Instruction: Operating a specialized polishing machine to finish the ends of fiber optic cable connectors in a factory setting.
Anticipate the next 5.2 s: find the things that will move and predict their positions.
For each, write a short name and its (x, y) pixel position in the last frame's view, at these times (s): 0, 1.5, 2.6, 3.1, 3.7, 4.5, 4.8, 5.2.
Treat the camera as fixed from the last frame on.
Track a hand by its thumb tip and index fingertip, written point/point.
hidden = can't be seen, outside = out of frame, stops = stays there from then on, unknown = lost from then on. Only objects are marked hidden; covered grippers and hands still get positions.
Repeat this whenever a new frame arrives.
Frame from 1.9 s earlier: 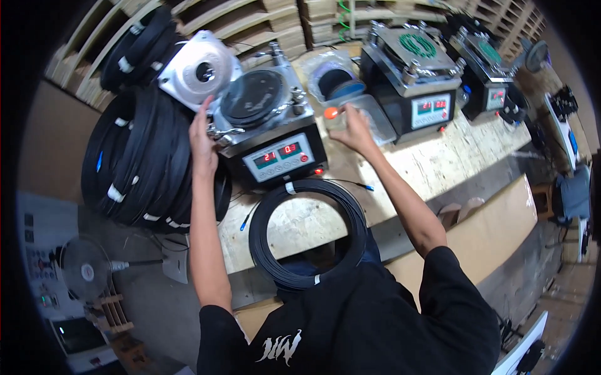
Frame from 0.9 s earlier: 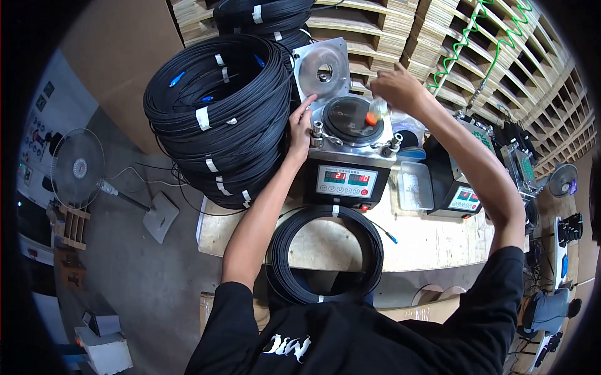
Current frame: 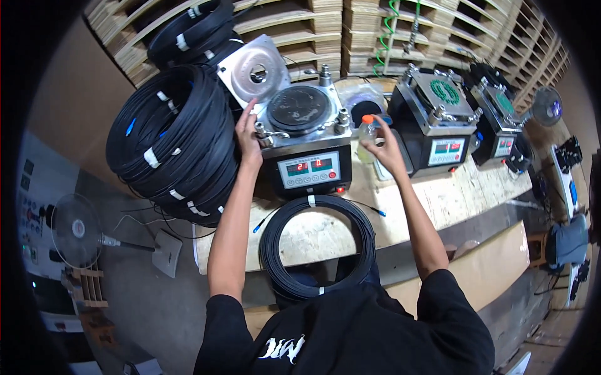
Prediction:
small bottle with orange cap: (367, 135) (363, 160) stops
metal polishing plate with blue ring: (255, 72) (288, 83) (301, 96) (297, 94) (300, 101) stops
left hand: (254, 116)/(257, 101) (256, 109)/(263, 99) (267, 98)/(266, 93) (265, 96)/(264, 88) (266, 102)/(264, 97) (257, 168)/(257, 154) (264, 220)/(264, 212) (267, 226)/(270, 224)
right hand: (362, 143)/(371, 116) (306, 66)/(311, 65) (326, 90)/(331, 78) (326, 89)/(330, 76) (326, 96)/(331, 88) (371, 161)/(371, 155) (375, 216)/(377, 209) (371, 221)/(371, 219)

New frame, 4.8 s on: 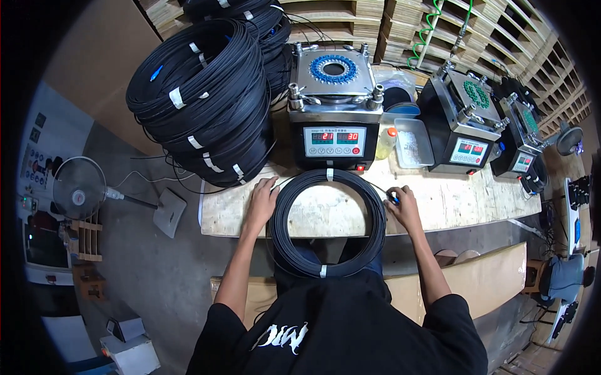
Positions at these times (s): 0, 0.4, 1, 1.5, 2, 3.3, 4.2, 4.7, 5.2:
black cable coil with blue connectors: (328, 223) (328, 227) (327, 228) (328, 228) (326, 229) (327, 230) (329, 231) (332, 232) (336, 234)
left hand: (275, 187)/(276, 179) (278, 193)/(281, 192) (282, 193)/(289, 192) (284, 198)/(291, 189) (277, 193)/(288, 192) (279, 182)/(285, 174) (302, 152)/(302, 137) (354, 173)/(362, 155) (359, 176)/(360, 174)
right hand: (388, 201)/(390, 195) (382, 206)/(383, 204) (375, 184)/(376, 184) (378, 188)/(379, 186) (381, 190)/(382, 187) (366, 179)/(366, 176) (369, 160)/(363, 153) (354, 175)/(351, 168) (359, 184)/(357, 168)

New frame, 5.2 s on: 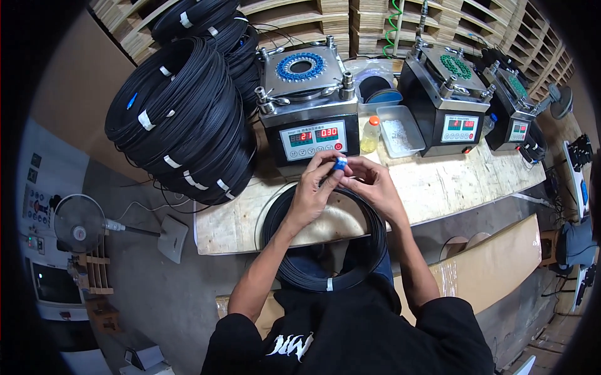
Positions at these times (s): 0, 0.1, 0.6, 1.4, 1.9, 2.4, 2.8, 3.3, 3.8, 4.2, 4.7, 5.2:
black cable coil with blue connectors: (324, 236) (325, 235) (330, 235) (334, 234) (331, 228) (333, 228) (332, 230) (330, 231) (332, 233) (329, 233) (331, 233) (334, 230)
tiny clear dust cap: hidden hidden hidden hidden hidden hidden hidden (381, 160) (375, 177) (374, 179) (367, 182) hidden
left hand: (342, 172)/(345, 170) (339, 169)/(345, 170) (351, 191)/(353, 203) (347, 186)/(348, 182) (336, 186)/(336, 181) (328, 182)/(329, 178) (333, 182)/(335, 179) (348, 178)/(349, 173) (360, 183)/(359, 175) (359, 185)/(357, 177) (356, 188)/(355, 181) (350, 189)/(347, 183)
right hand: (345, 180)/(341, 164) (350, 181)/(347, 160) (353, 185)/(347, 170) (354, 184)/(344, 174) (377, 157)/(370, 144) (392, 136)/(392, 134) (389, 136)/(390, 133) (385, 156)/(382, 153) (380, 181)/(378, 176) (378, 183)/(377, 180) (374, 184)/(369, 181) (395, 137)/(392, 136)

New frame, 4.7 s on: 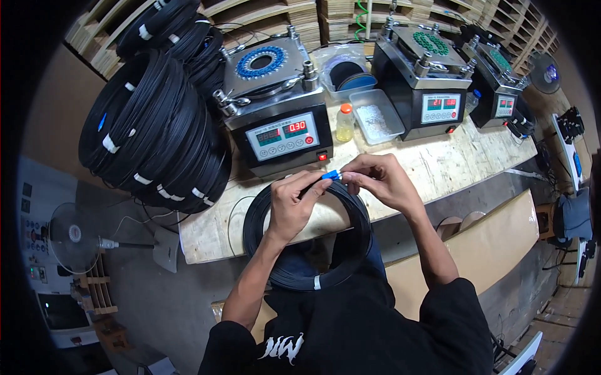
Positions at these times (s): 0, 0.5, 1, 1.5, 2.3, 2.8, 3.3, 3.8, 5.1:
tiny clear dust cap: hidden hidden (366, 116) (338, 169) (333, 171) hidden hidden hidden hidden
left hand: (328, 183)/(327, 176) (322, 184)/(320, 178) (320, 183)/(316, 175) (325, 182)/(321, 173) (322, 182)/(319, 173) (296, 152)/(300, 144) (271, 135)/(281, 134) (258, 126)/(270, 127) (247, 192)/(260, 182)
right hand: (348, 176)/(343, 173) (373, 122)/(370, 121) (368, 117)/(367, 114) (343, 169)/(343, 164) (342, 175)/(336, 166) (320, 145)/(315, 137) (293, 134)/(294, 131) (270, 155)/(269, 126) (345, 174)/(332, 165)

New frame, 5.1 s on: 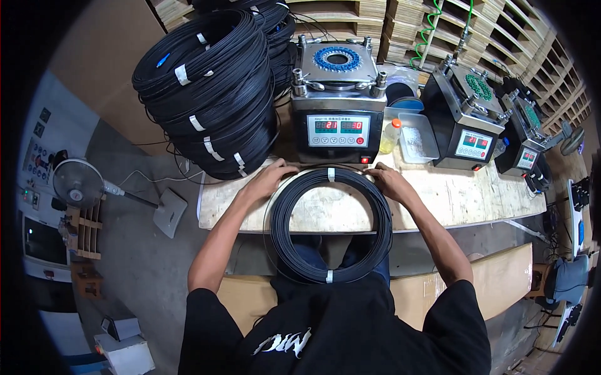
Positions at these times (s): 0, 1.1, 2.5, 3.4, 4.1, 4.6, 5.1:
black cable coil with blue connectors: (331, 225) (331, 223) (167, 28) (202, 52) (201, 49) (193, 43) (199, 35)
left hand: (281, 175)/(296, 169) (302, 190)/(293, 184) unknown
right hand: (376, 183)/(366, 172) (361, 191)/(364, 179) outside (221, 16)/(232, 8) (213, 17)/(229, 4) outside outside

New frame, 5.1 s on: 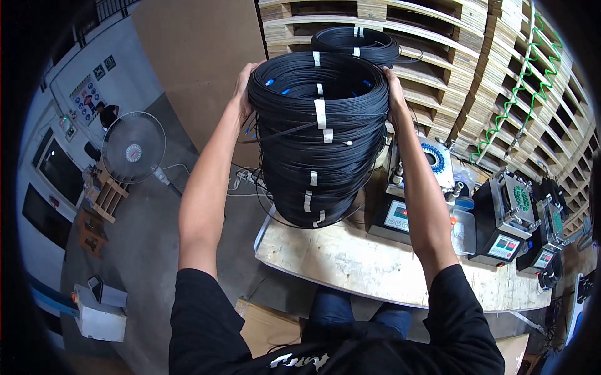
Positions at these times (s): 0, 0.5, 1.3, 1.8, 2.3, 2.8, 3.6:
black cable coil with blue connectors: (318, 87) (312, 90) (336, 77) stops
black cable coil with white tape: hidden hidden (551, 261) (551, 261) (551, 256) (554, 255) (576, 269)
left hand: (252, 68)/(268, 65) (251, 70)/(265, 71) (407, 298)/(412, 295) (413, 300)/(415, 299) (482, 301)/(480, 301) (491, 310)/(490, 309) (509, 305)/(508, 302)
right hand: (380, 68)/(366, 68) (383, 72)/(369, 71) (506, 270)/(504, 262) (500, 335)/(495, 337) (547, 272)/(538, 282) (547, 277)/(541, 284) (576, 282)/(576, 284)

